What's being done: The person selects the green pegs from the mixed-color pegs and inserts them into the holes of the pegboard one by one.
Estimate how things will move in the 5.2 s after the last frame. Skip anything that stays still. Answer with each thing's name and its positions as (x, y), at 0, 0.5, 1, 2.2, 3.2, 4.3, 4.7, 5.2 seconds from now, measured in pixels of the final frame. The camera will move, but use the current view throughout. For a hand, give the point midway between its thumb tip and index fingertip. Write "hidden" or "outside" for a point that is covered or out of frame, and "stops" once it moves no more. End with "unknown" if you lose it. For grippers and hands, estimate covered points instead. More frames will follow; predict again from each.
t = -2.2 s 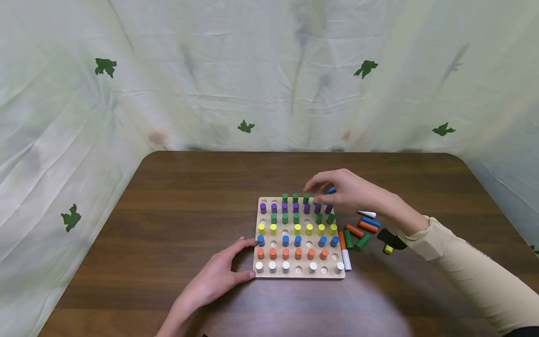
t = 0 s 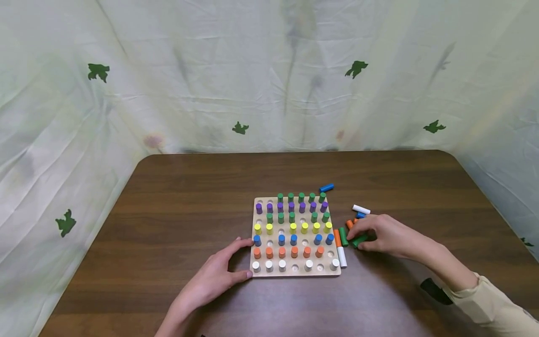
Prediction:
green peg: (360, 240) (359, 239) (355, 235) (341, 217) (313, 202) (287, 190) (280, 189) (272, 194)
right hand: (346, 245) (345, 243) (343, 235) (331, 216) (306, 202) (280, 189) (272, 190) (265, 192)

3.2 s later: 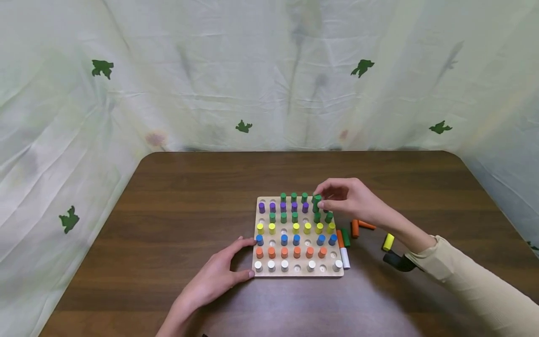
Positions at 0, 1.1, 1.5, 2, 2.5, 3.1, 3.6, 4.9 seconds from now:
green peg: (317, 202) (290, 190) (283, 189) (275, 193) stops
right hand: (309, 202) (283, 188) (275, 189) (268, 191) (265, 196) (264, 193) (275, 193) (333, 220)

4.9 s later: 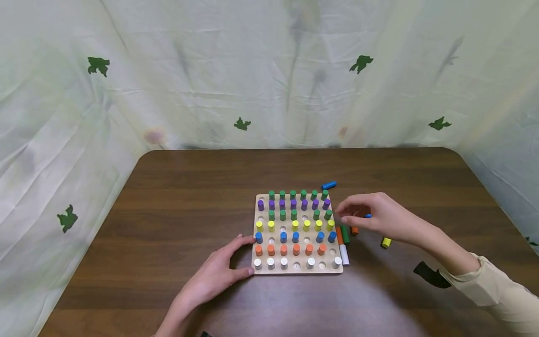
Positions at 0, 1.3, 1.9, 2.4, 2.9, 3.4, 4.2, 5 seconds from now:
green peg: (345, 235) (345, 233) (347, 233) (351, 229) (350, 221) (336, 215) (309, 199) (286, 185)
right hand: (331, 219) (333, 235) (337, 234) (342, 229) (339, 217) (329, 211) (301, 198) (279, 184)

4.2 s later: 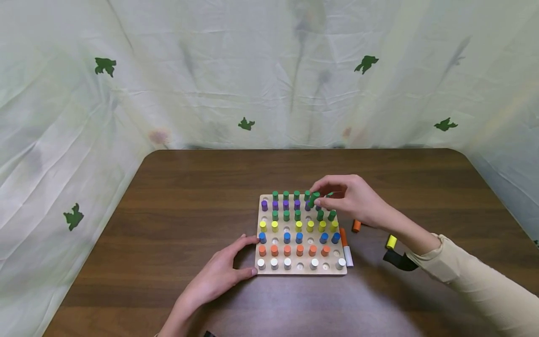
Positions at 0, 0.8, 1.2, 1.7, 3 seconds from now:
green peg: (312, 199) (290, 185) (280, 184) (270, 188) (265, 196)
right hand: (305, 199) (282, 184) (273, 184) (263, 187) (256, 196)

